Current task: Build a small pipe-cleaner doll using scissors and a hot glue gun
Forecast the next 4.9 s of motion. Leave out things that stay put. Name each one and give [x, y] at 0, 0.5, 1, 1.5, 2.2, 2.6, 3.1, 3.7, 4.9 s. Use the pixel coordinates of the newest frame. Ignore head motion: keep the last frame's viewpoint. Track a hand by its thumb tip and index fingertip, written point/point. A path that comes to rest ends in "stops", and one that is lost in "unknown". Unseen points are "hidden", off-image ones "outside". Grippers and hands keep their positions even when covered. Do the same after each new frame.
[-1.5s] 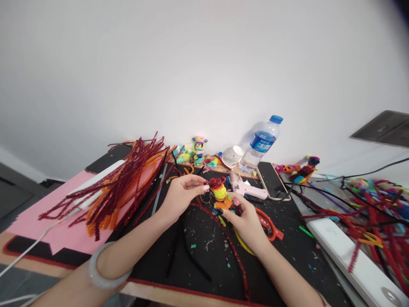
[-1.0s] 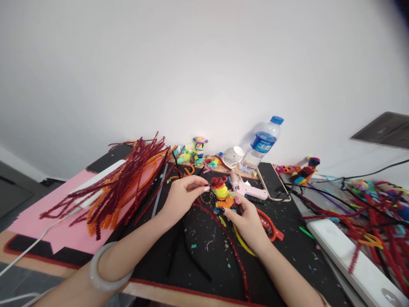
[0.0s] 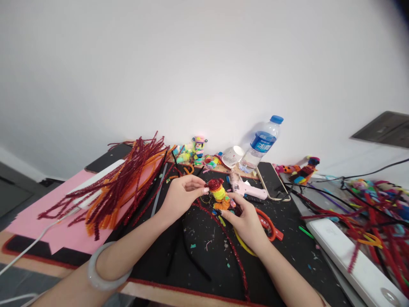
left hand: [210, 190]/[205, 186] [211, 188]/[206, 183] [209, 186]/[208, 183] [210, 185]/[208, 186] [205, 182]/[204, 201] [205, 186]/[206, 198] [207, 187]/[206, 200] [207, 182]/[204, 198] [208, 185]/[203, 200]

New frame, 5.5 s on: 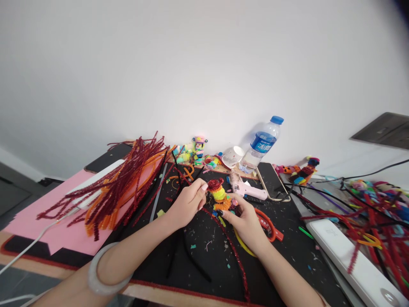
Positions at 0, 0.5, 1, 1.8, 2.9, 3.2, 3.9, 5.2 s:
left hand: [207, 186]/[204, 198] [205, 185]/[202, 195] [205, 186]/[202, 197] [206, 188]/[201, 198] [203, 183]/[199, 195] [203, 183]/[200, 194] [201, 181]/[201, 190] [204, 177]/[209, 179]

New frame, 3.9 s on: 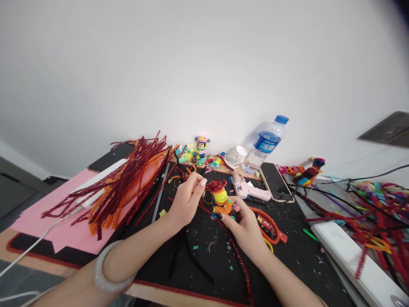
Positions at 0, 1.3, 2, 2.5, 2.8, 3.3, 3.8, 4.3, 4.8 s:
multicolored pipe-cleaner doll: [220, 197] [226, 192] [220, 187] [211, 179] [215, 183] [216, 185] [215, 184] [200, 170] [212, 187]
left hand: [204, 182]/[204, 191] [207, 178]/[212, 179] [222, 198]/[223, 183] [215, 190]/[209, 178] [218, 193]/[212, 180] [218, 197]/[213, 182] [219, 197]/[215, 182] [204, 175]/[197, 167] [210, 185]/[203, 176]
right hand: [220, 213]/[221, 203] [225, 208]/[225, 195] [240, 203]/[240, 187] [250, 195]/[253, 211] [250, 195]/[249, 209] [250, 193]/[248, 202] [249, 193]/[247, 190] [251, 194]/[252, 206] [249, 196]/[249, 211]

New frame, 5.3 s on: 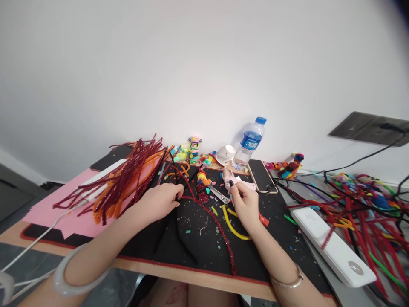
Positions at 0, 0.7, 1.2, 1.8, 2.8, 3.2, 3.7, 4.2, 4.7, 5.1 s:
curved black pipe cleaner: [177, 226] [177, 226] [177, 226] [177, 226] [177, 226] [177, 226] [177, 226] [172, 218] [194, 197] [210, 171]
long black pipe cleaner: [166, 223] [172, 188] [171, 184] [166, 165] [166, 169] [166, 167] [165, 172] [171, 170] stops
dark red pipe cleaner: [217, 223] [217, 223] [217, 223] [217, 223] [217, 223] [217, 223] [217, 223] [217, 223] [202, 261] [191, 252]
short yellow-green pipe-cleaner piece: [214, 211] [214, 211] [214, 211] [214, 211] [214, 211] [214, 211] [214, 211] [214, 211] [203, 255] [215, 279]
left hand: [176, 204]/[178, 202] [177, 189]/[181, 184] [180, 184]/[182, 179] [167, 170]/[170, 169] [168, 171]/[164, 171] [165, 169]/[165, 171] [173, 178]/[171, 176] [190, 178]/[188, 180] [185, 156]/[183, 158] [179, 151]/[176, 155]
right hand: [232, 186]/[232, 198] [233, 185]/[233, 198] [232, 185]/[232, 198] [233, 185]/[232, 198] [231, 185]/[231, 198] [231, 186]/[231, 198] [231, 186]/[230, 198] [230, 186]/[230, 199] [228, 188]/[226, 198] [226, 191]/[225, 198]

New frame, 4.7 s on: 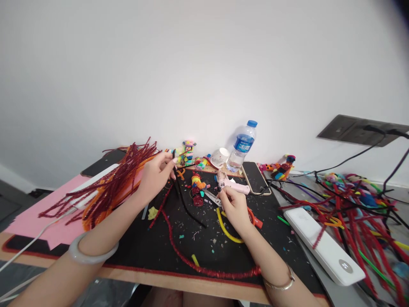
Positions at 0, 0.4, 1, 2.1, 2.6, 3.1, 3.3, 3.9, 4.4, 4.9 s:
curved black pipe cleaner: [183, 201] [199, 175] [193, 181] [239, 195] [260, 209] [274, 205] [273, 202] [267, 217] [256, 180] [252, 177]
dark red pipe cleaner: [194, 267] [183, 258] [156, 258] hidden hidden hidden hidden hidden hidden hidden
short yellow-green pipe-cleaner piece: [195, 260] [207, 285] hidden hidden hidden hidden hidden hidden hidden hidden
left hand: [177, 160]/[175, 162] [171, 155]/[168, 159] [172, 160]/[169, 165] [200, 167]/[198, 172] [206, 179]/[205, 185] [165, 162]/[159, 164] [173, 162]/[168, 158] [206, 182]/[206, 185] [213, 206]/[205, 211] [209, 198]/[211, 196]
right hand: [221, 191]/[219, 201] [219, 194]/[218, 201] [164, 294]/[163, 276] [210, 177]/[213, 187] [217, 189]/[217, 200] [223, 188]/[222, 199] [224, 188]/[222, 199] [215, 193]/[213, 201] [219, 192]/[225, 208] [221, 188]/[223, 204]

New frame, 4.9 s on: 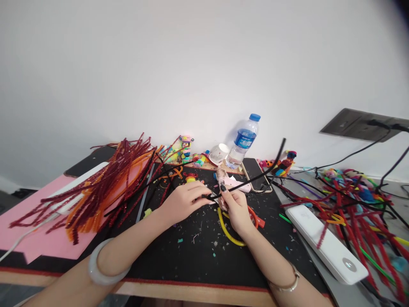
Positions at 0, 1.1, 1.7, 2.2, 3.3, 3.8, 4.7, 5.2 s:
curved black pipe cleaner: [258, 177] [259, 178] [263, 204] [259, 243] [246, 251] [237, 253] [232, 255] [230, 254]
left hand: [209, 199]/[212, 196] [211, 202]/[211, 198] [207, 188]/[206, 195] [203, 186]/[200, 193] [212, 194]/[206, 206] [212, 197]/[208, 208] [207, 195]/[205, 205] [207, 195]/[205, 204]
right hand: [222, 188]/[225, 205] [222, 188]/[223, 203] [224, 198]/[219, 184] [215, 196]/[211, 193] [216, 195]/[210, 196] [217, 194]/[214, 197] [213, 198]/[212, 204] [213, 198]/[212, 204]

